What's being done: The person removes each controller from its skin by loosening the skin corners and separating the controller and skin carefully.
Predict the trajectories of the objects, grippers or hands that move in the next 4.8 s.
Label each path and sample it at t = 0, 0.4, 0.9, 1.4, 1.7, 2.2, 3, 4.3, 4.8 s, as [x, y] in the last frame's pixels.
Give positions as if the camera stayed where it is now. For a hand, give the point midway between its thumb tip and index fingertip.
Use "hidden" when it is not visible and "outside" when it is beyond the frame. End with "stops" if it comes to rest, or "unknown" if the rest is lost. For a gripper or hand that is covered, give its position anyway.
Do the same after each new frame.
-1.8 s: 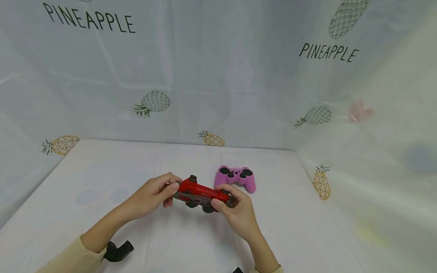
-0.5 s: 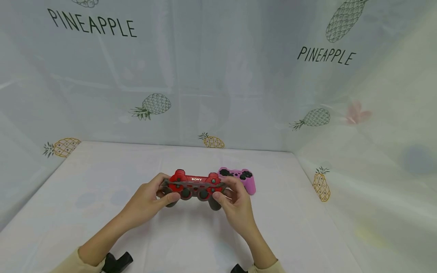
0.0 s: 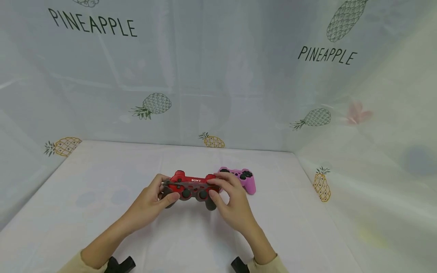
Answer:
red game controller: [195, 186] [194, 186] [194, 187] [192, 184] [190, 180] [188, 177] [190, 178] stops
dark gray silicone controller skin: [194, 190] [193, 190] [192, 191] [190, 190] [188, 188] [186, 186] [188, 186] [187, 189] [184, 189]
left hand: [176, 191] [176, 191] [177, 191] [176, 188] [173, 184] [171, 180] [174, 182] [178, 189] [175, 185]
right hand: [209, 189] [204, 192] [204, 191] [206, 195] [204, 196] [202, 195] [204, 191] [194, 190] [189, 194]

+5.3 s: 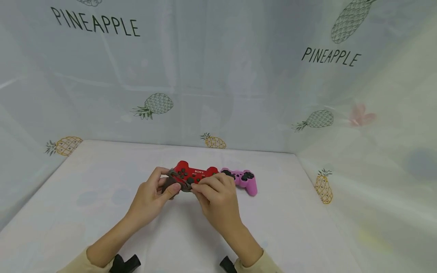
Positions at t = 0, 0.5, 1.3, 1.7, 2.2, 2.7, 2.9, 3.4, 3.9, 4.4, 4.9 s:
left hand: [177, 183] [175, 184] [174, 180] [173, 184] [170, 189] [170, 189] [171, 184] [168, 188] [170, 185] [164, 188] [164, 194]
right hand: [191, 191] [204, 186] [213, 188] [216, 189] [214, 191] [214, 190] [213, 185] [213, 188] [213, 185] [212, 190] [210, 197]

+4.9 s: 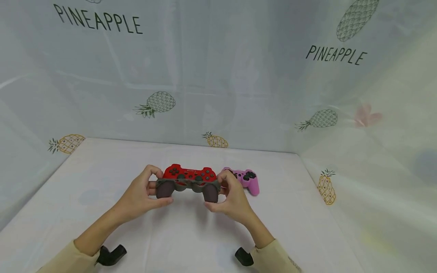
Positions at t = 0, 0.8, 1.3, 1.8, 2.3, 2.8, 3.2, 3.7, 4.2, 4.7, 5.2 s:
red game controller: [190, 177] [184, 184] stops
dark gray silicone controller skin: [188, 186] [183, 192] [182, 194] stops
left hand: [166, 193] [163, 199] [163, 203] stops
right hand: [212, 196] [203, 204] stops

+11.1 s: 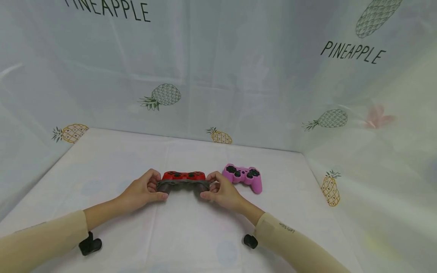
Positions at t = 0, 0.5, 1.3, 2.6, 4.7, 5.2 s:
dark gray silicone controller skin: [183, 185] [182, 193] [181, 194] [180, 195] [173, 191] [173, 192]
left hand: [162, 191] [160, 198] [160, 203] [161, 200] [161, 192] [158, 192]
right hand: [204, 192] [202, 200] [202, 200] [200, 200] [188, 200] [187, 198]

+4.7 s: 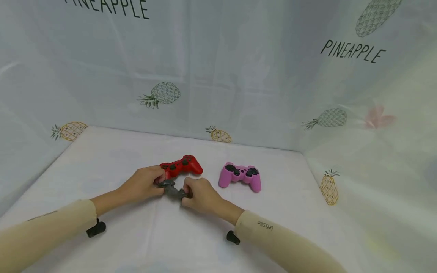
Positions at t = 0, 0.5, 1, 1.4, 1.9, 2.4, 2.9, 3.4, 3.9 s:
right hand: [187, 199] [186, 197] [185, 171] stops

